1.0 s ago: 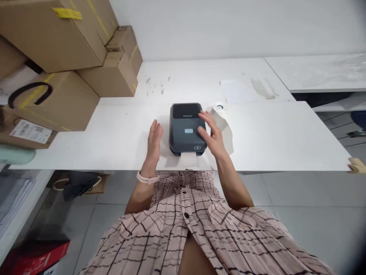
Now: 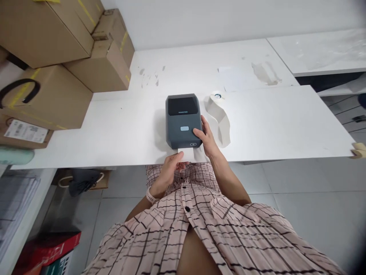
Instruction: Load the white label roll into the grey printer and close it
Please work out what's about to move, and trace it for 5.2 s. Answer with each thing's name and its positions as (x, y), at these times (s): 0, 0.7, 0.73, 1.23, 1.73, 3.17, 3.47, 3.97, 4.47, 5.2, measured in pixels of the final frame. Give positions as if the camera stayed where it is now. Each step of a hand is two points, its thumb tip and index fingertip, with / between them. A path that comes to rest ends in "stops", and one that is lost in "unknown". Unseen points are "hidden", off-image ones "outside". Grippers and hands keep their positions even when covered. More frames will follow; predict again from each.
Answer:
grey label printer with hinged lid: (184, 122) (183, 120) (183, 120) (184, 113) (181, 94) stops
small white paper roll: (186, 154) (184, 155) (184, 155) (184, 155) (184, 155) (250, 120) (227, 114) (224, 114) stops
large white label roll: (217, 100) (217, 100) (217, 100) (217, 100) (217, 100) (217, 100) (217, 100) (217, 100) (209, 92) (181, 117)
left hand: (184, 153)/(187, 161) (168, 149)/(171, 154) (166, 148)/(169, 149) (161, 127)/(158, 109) (171, 78)/(155, 55) (170, 122)/(167, 110) (170, 123)/(167, 111) (168, 122)/(164, 108) stops
right hand: (193, 128)/(200, 114) (184, 138)/(182, 121) (184, 137)/(182, 122) (210, 117)/(205, 100) (189, 97)/(186, 88) (239, 122)/(241, 113) (222, 119)/(224, 111) (220, 108)/(215, 92) (203, 99)/(201, 83) (178, 125)/(173, 114)

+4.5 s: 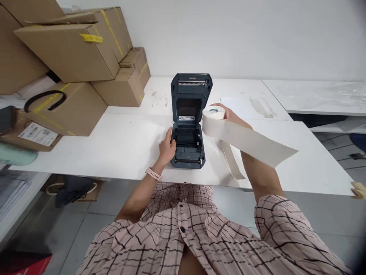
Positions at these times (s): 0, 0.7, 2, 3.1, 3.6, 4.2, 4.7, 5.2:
grey label printer with hinged lid: (189, 120) (189, 120) (189, 120) (188, 142) stops
large white label roll: (213, 120) (185, 138) (187, 176) stops
left hand: (174, 141)/(171, 127) (173, 140)/(171, 127) (183, 156)/(171, 140) (177, 152)/(172, 140) (176, 161)/(169, 153) (185, 177)/(179, 185) (177, 160)/(169, 145) (166, 158)/(168, 144)
right hand: (208, 125)/(207, 111) (182, 144)/(178, 133) (198, 143)/(193, 133) (197, 152)/(207, 141) (198, 154)/(205, 141) (194, 157)/(203, 140) (196, 155)/(200, 142) (206, 159)/(205, 144)

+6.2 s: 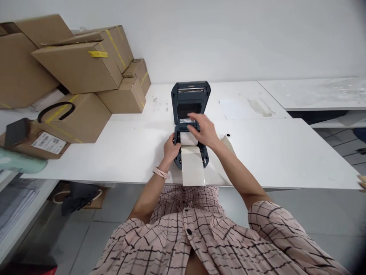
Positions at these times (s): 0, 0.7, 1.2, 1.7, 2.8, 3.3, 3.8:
small white paper roll: (227, 140) (227, 140) (227, 140) hidden (187, 145) stops
large white label roll: (188, 138) (207, 132) (211, 129) stops
left hand: (179, 144)/(177, 131) (178, 144)/(179, 132) (179, 144)/(178, 131) (179, 145)/(177, 131) (183, 141)/(178, 131) (183, 140)/(177, 131) (190, 159)/(177, 145)
right hand: (191, 119)/(192, 104) (209, 142)/(196, 119) (213, 134)/(209, 122) unknown

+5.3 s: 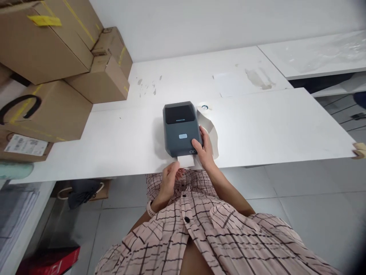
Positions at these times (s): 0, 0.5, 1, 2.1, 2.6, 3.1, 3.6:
grey label printer with hinged lid: (182, 129) (180, 128) (181, 130) (178, 104) stops
small white paper roll: (186, 161) (185, 161) (185, 161) (181, 132) (179, 132) (290, 137) (220, 119)
right hand: (194, 140)/(200, 126) (187, 143)/(188, 129) (193, 141)/(193, 126) (182, 127)/(180, 126) (181, 132)/(173, 129) (272, 134)/(266, 126) (218, 123)/(220, 116)

